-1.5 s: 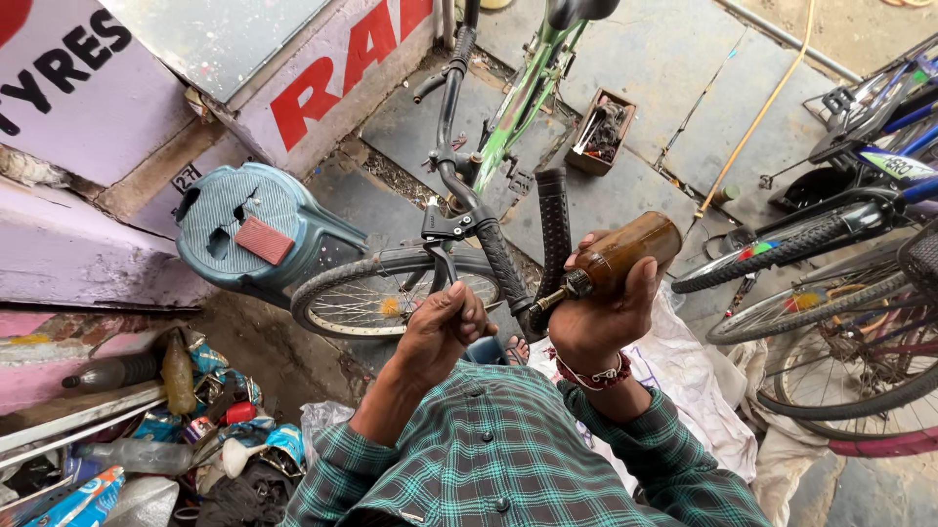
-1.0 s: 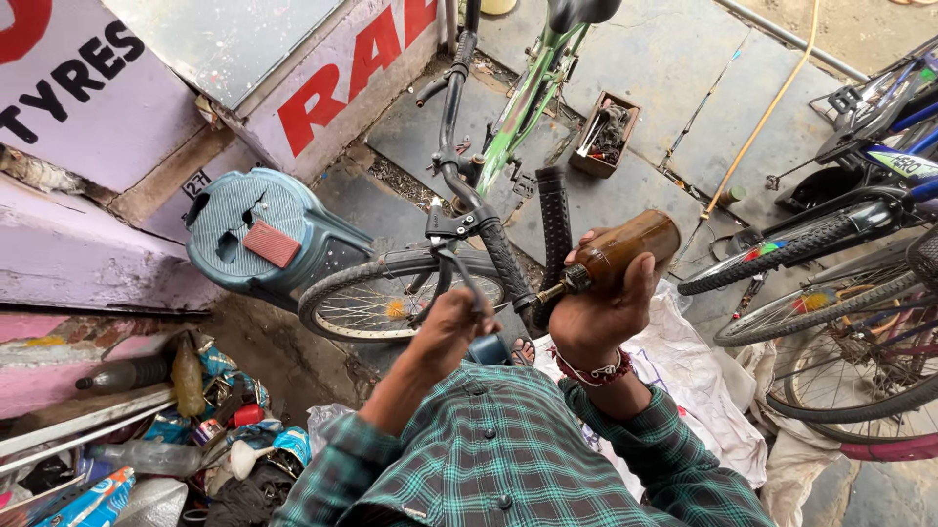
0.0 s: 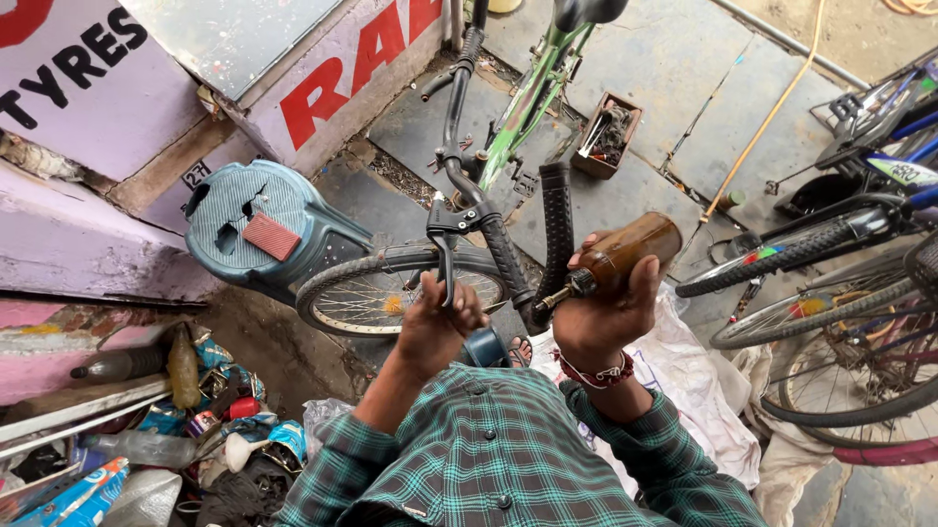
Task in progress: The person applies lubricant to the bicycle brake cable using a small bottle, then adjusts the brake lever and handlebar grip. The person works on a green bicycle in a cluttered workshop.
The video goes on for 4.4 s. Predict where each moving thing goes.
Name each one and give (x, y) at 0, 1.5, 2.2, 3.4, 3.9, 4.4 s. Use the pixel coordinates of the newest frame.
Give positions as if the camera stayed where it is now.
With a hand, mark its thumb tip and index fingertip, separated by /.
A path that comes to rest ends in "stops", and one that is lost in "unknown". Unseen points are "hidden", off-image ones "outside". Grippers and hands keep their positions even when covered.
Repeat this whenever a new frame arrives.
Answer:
left hand: (422, 275)/(454, 308) (448, 282)/(453, 315) (442, 288)/(462, 315) (458, 281)/(481, 295) (438, 280)/(465, 312) (469, 277)/(477, 310)

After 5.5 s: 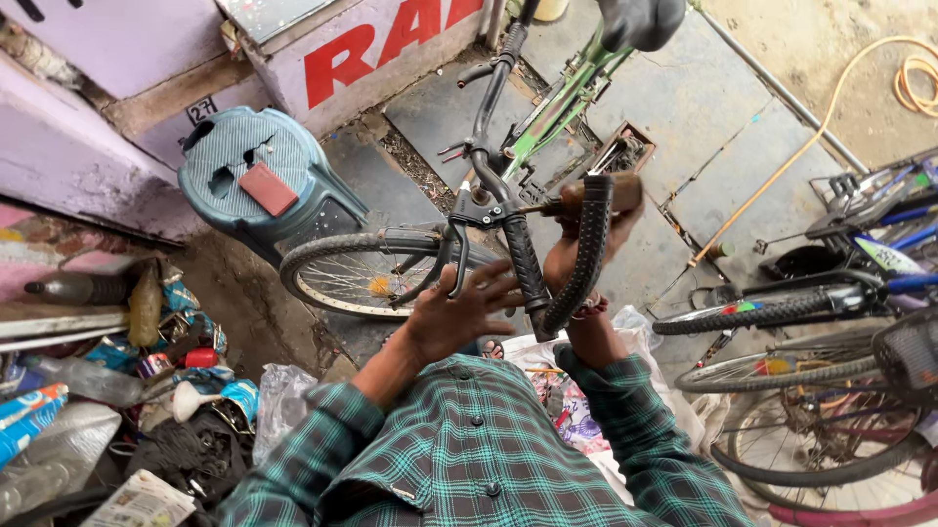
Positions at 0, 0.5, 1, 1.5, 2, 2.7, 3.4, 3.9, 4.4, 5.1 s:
brown oil bottle with nozzle: (601, 196) (581, 193) (575, 188) (572, 186) (572, 185) (582, 204) (683, 236) (688, 257) (677, 264) (675, 261)
black brake lever: (462, 252) (477, 254) (482, 252) (485, 251) (486, 251) (493, 254) (463, 254) (487, 258) (463, 262) (474, 263)
left hand: (446, 269)/(510, 266) (458, 258)/(522, 267) (463, 275)/(516, 283) (467, 279)/(518, 284) (469, 276)/(519, 285) (502, 278)/(518, 275) (453, 265)/(476, 290) (492, 271)/(515, 272) (449, 279)/(468, 322) (468, 274)/(502, 277)
right hand: (620, 197)/(638, 180) (578, 192)/(613, 164) (564, 192)/(619, 155) (562, 192)/(616, 153) (563, 195)/(617, 157) (605, 193)/(584, 188) (748, 240)/(691, 211) (722, 278)/(710, 231) (707, 286)/(697, 240) (702, 282)/(702, 239)

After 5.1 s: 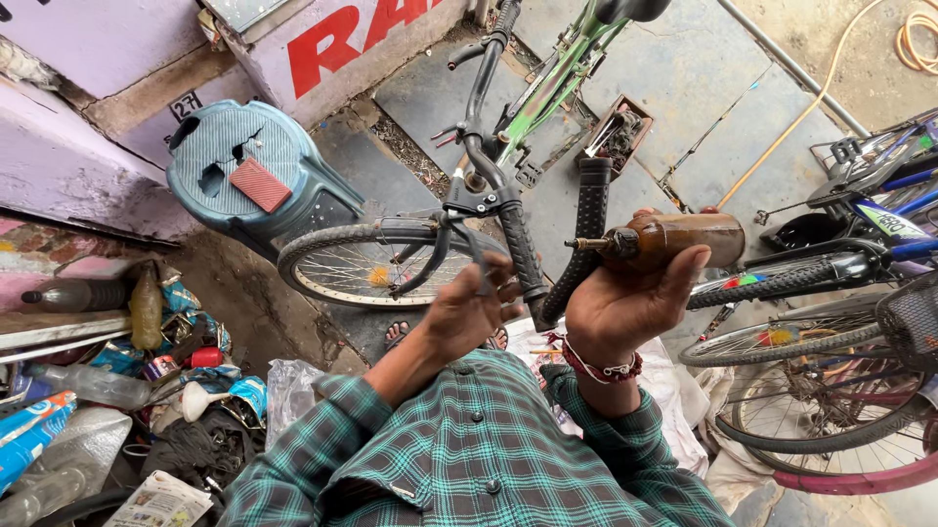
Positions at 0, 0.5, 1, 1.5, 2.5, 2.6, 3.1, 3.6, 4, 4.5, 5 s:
brown oil bottle with nozzle: (680, 242) (672, 245) (668, 256) (663, 260) (667, 271) (662, 271) (664, 272) (654, 288) stops
black brake lever: (475, 252) (457, 248) (453, 247) (453, 249) (478, 253) (450, 246) (485, 251) (473, 252) (446, 250) stops
left hand: (470, 262)/(505, 265) (440, 260)/(472, 302) (419, 266)/(456, 307) (414, 270)/(448, 319) (466, 265)/(501, 272) (418, 265)/(460, 275) (487, 268)/(517, 282) (464, 263)/(486, 278) (418, 257)/(449, 289) (435, 260)/(453, 286) (431, 258)/(441, 291)
right hand: (709, 262)/(707, 217) (698, 262)/(692, 218) (699, 273)/(687, 232) (688, 277)/(695, 234) (684, 284)/(700, 250) (680, 283)/(695, 248) (678, 287)/(707, 251) (672, 304)/(705, 265) (668, 309)/(694, 269) (688, 303)/(681, 259) (677, 305)/(681, 259)

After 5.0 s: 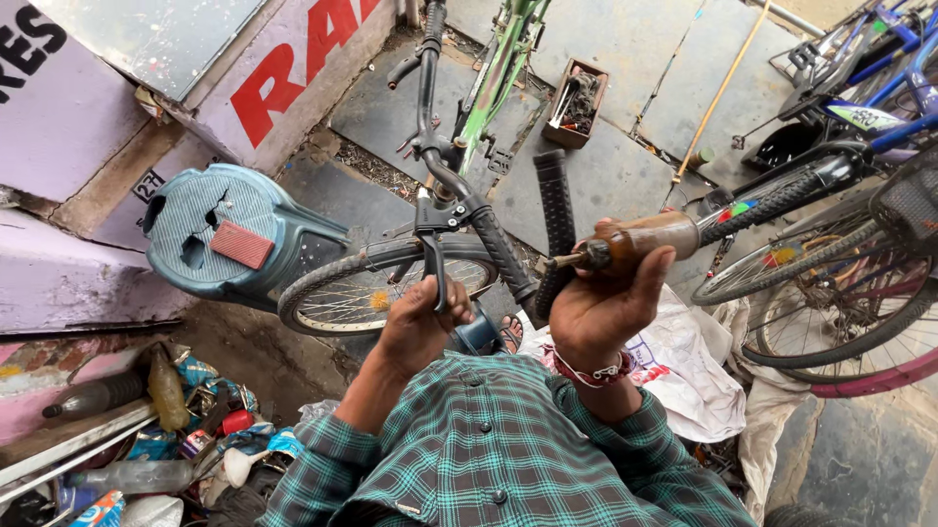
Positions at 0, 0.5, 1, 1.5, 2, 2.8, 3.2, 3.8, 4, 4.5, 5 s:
brown oil bottle with nozzle: (642, 244) (645, 245) (632, 243) (640, 246) (644, 242) (627, 240) (632, 240) (626, 241) (629, 241) (624, 251) (620, 251)
black brake lever: (435, 263) (463, 265) (457, 265) (463, 262) (468, 259) (453, 263) (453, 259) (431, 259) stops
left hand: (425, 275)/(443, 303) (436, 274)/(479, 288) (448, 268)/(411, 248) (462, 267)/(425, 237) (468, 264)/(433, 235) (454, 279)/(392, 244) (479, 273)/(389, 221) (442, 284)/(380, 196) (448, 279)/(386, 195) (458, 277)/(395, 202) (461, 270)/(401, 206)
right hand: (673, 260)/(667, 213) (675, 261)/(671, 213) (659, 257)/(655, 211) (664, 263)/(671, 215) (669, 258)/(670, 211) (657, 252)/(650, 201) (659, 254)/(660, 201) (651, 252)/(650, 199) (655, 255)/(654, 202) (647, 264)/(651, 209) (641, 265)/(651, 213)

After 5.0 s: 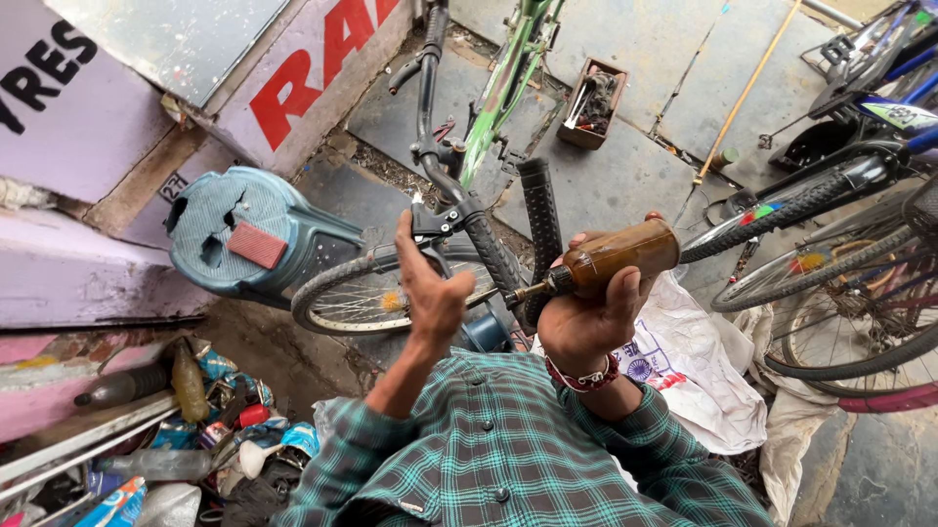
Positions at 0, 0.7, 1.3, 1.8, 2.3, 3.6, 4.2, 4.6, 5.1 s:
left hand: (462, 273)/(404, 209) (445, 284)/(413, 216) (443, 283)/(412, 212) (440, 282)/(408, 210) (442, 284)/(414, 213) (443, 281)/(413, 210) (447, 278)/(474, 241) (450, 292)/(486, 272) (462, 286)/(469, 299)

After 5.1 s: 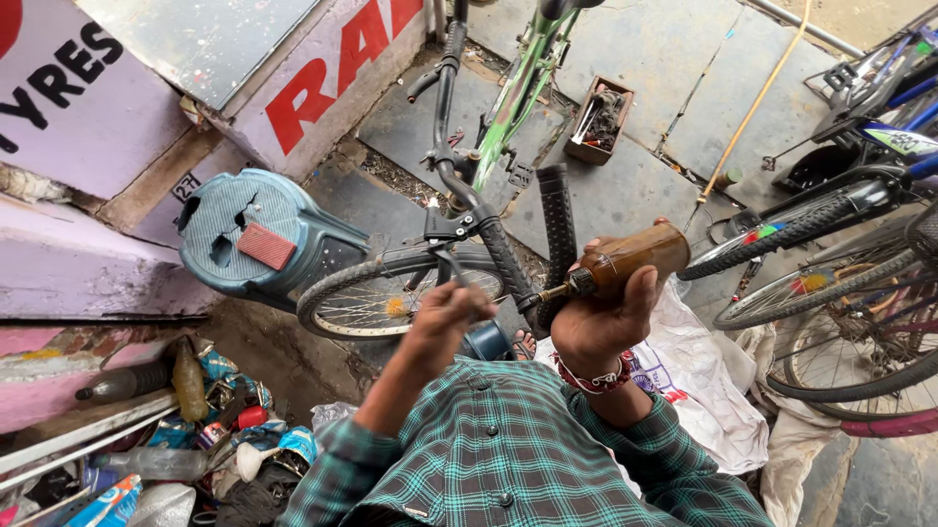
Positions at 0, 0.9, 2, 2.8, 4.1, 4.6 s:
brown oil bottle with nozzle: (633, 261) (626, 259) (596, 266) (587, 371) (599, 445) (579, 456)
green bicycle: (485, 158) (485, 158) (488, 151) (478, 185) (487, 194) (464, 175)
black brake lever: (451, 268) (445, 265) (453, 259) (437, 254) (426, 230) (411, 243)
left hand: (469, 292)/(476, 305) (462, 293)/(471, 313) (474, 275)/(476, 293) (442, 270)/(471, 267) (420, 224)/(453, 223) (384, 246)/(422, 268)
right hand: (655, 272)/(661, 220) (649, 273)/(644, 230) (631, 245)/(600, 246) (627, 354)/(605, 353) (644, 427)/(623, 422) (630, 454)/(609, 438)

